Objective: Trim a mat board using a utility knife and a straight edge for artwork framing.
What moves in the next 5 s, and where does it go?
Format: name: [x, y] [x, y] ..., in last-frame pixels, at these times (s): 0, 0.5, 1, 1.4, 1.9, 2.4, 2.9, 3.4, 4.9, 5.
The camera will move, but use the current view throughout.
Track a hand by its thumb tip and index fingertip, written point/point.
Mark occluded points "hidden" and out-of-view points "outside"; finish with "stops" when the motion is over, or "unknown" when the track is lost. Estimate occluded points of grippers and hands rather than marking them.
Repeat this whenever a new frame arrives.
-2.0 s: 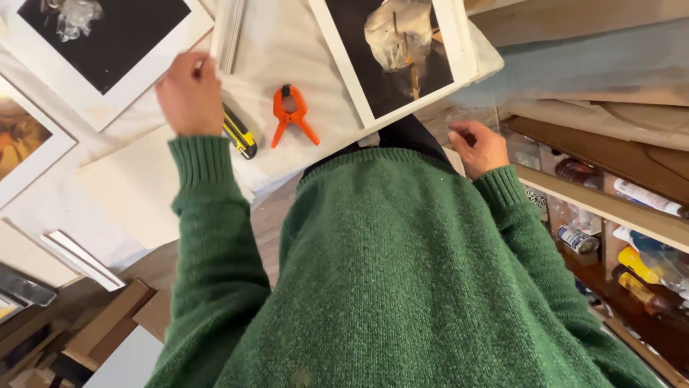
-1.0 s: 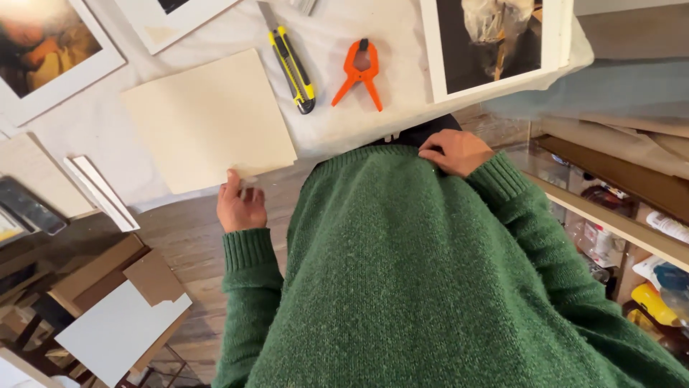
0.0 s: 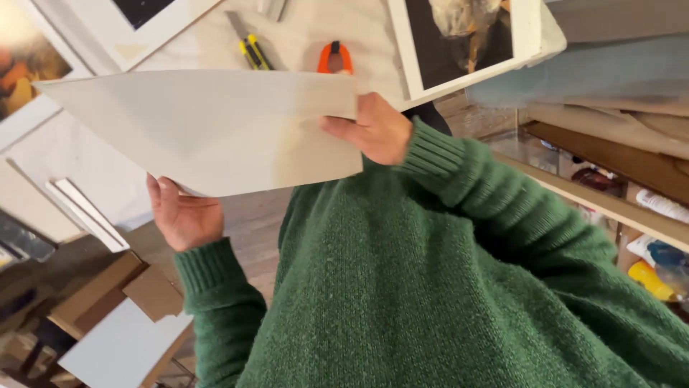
cream mat board: [221, 127] [497, 25] [554, 7] outside outside outside outside outside outside outside
metal straight edge: [271, 9] [271, 9] [271, 9] [271, 9] [271, 9] [271, 9] [271, 9] [271, 9] outside outside
left hand: [163, 180]/[162, 161] [309, 39]/[319, 9] [354, 69]/[357, 61] [347, 66]/[349, 57] [361, 27]/[360, 11] outside outside outside outside outside
right hand: [321, 127]/[307, 115] [493, 84]/[475, 68] [560, 32]/[546, 5] [525, 68]/[517, 51] [536, 56]/[529, 45] [489, 45]/[479, 48] [486, 39]/[477, 52] [483, 46]/[473, 60] [502, 68]/[487, 78] [500, 71]/[484, 81]

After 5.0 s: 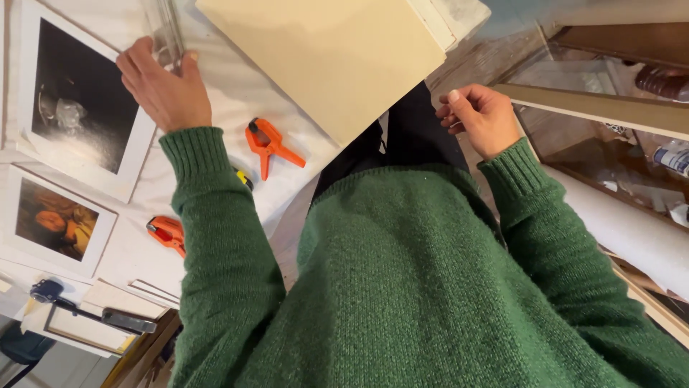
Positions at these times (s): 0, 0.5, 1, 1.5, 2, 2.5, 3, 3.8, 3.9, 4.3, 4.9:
metal straight edge: [165, 27] [188, 56] [342, 87] [425, 104] [411, 101] [419, 91] [381, 71] [230, 44] [363, 75] [397, 90] [322, 57]
left hand: [191, 59]/[150, 42] [193, 52]/[178, 39] [313, 97]/[363, 83] [376, 173]/[385, 174] [366, 181]/[369, 188] [384, 148]/[370, 158] [368, 94]/[362, 102] [219, 62]/[202, 63] [253, 91]/[253, 79] [335, 129]/[312, 88] [343, 70]/[330, 51]
right hand: [455, 94]/[446, 104] [432, 118]/[426, 118] [404, 108]/[394, 102] [472, 48]/[468, 62] outside/[516, 18] outside/[493, 6] [390, 76]/[391, 92] [452, 105]/[422, 114] [512, 78]/[447, 93] [589, 70]/[490, 85] [410, 135]/[403, 128]

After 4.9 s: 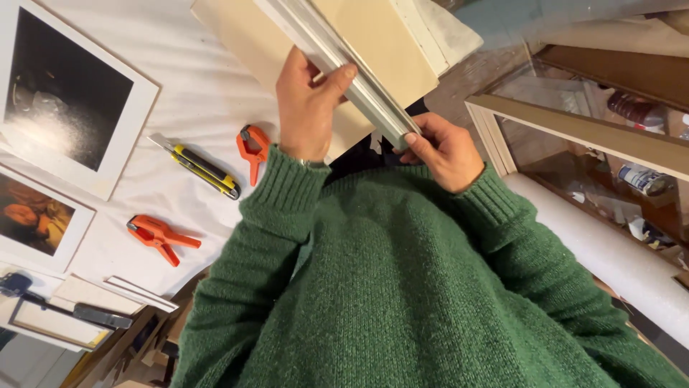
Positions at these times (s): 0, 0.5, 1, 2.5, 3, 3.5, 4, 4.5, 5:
metal straight edge: [328, 54] [363, 40] [370, 41] [356, 35] [356, 37] [361, 40] stops
left hand: [351, 67]/[339, 48] [358, 25]/[341, 14] [341, 36]/outside [272, 107]/[232, 53] [276, 108]/[233, 51] [277, 106]/[236, 50] [277, 104]/[238, 49] [268, 99]/[249, 86] [281, 102]/[274, 111]
right hand: [410, 136]/[402, 129] [415, 108]/[407, 105] [421, 106]/[413, 101] [416, 108]/[409, 104] stops

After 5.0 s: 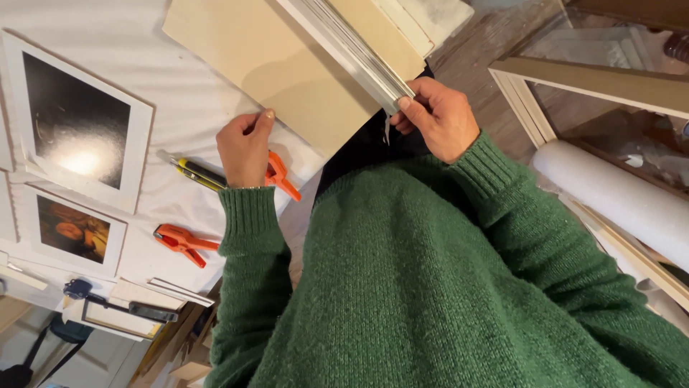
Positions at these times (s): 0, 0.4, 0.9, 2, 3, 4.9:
metal straight edge: [338, 41] [338, 41] [340, 44] [374, 38] [381, 38] [384, 38]
yellow and black utility knife: [201, 175] [201, 175] [201, 175] [201, 175] [201, 175] [470, 83]
left hand: [268, 114]/[264, 122] [273, 116]/[269, 122] [279, 118]/[273, 120] [277, 117]/[271, 120] [253, 127]/[246, 127] [365, 24]/outside
right hand: [405, 101]/[398, 100] [404, 102]/[396, 100] [403, 102]/[395, 99] [423, 79]/[422, 87] [429, 82]/[423, 92] [474, 97]/[488, 65]

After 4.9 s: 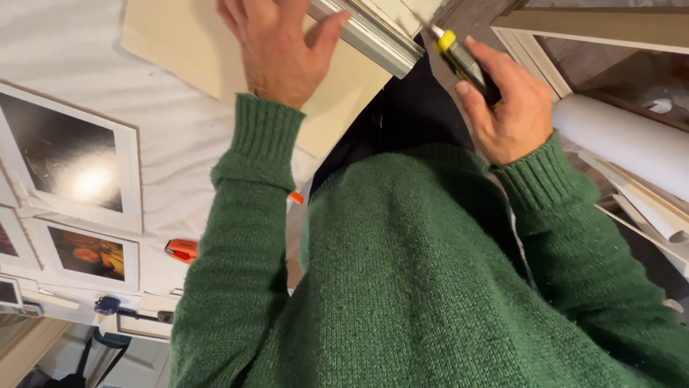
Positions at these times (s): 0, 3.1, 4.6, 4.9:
metal straight edge: [361, 30] hidden [296, 18] [298, 17]
yellow and black utility knife: [463, 63] [456, 73] outside outside
right hand: [462, 83]/[473, 47] [458, 94]/[456, 57] outside outside

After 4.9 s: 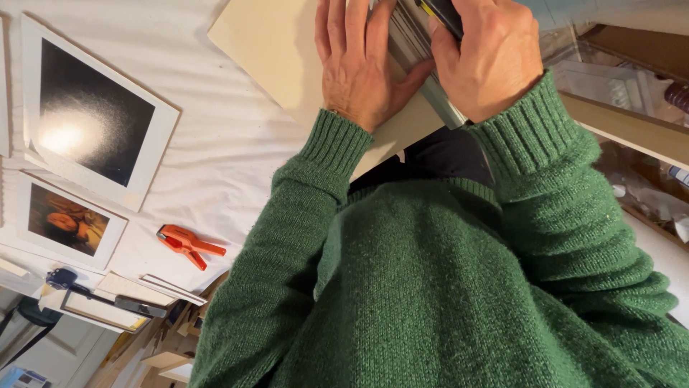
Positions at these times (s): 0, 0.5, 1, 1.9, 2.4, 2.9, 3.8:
metal straight edge: [409, 43] [411, 43] [422, 52] [430, 61] [429, 65] [420, 56] [403, 40]
yellow and black utility knife: [441, 13] [443, 13] [489, 32] [533, 145] [535, 146] [478, 42] outside
right hand: [441, 26]/outside [443, 26]/outside [484, 48]/[493, 20] [540, 165]/[546, 132] [542, 166]/[546, 131] [484, 64]/[491, 32] [419, 17]/outside

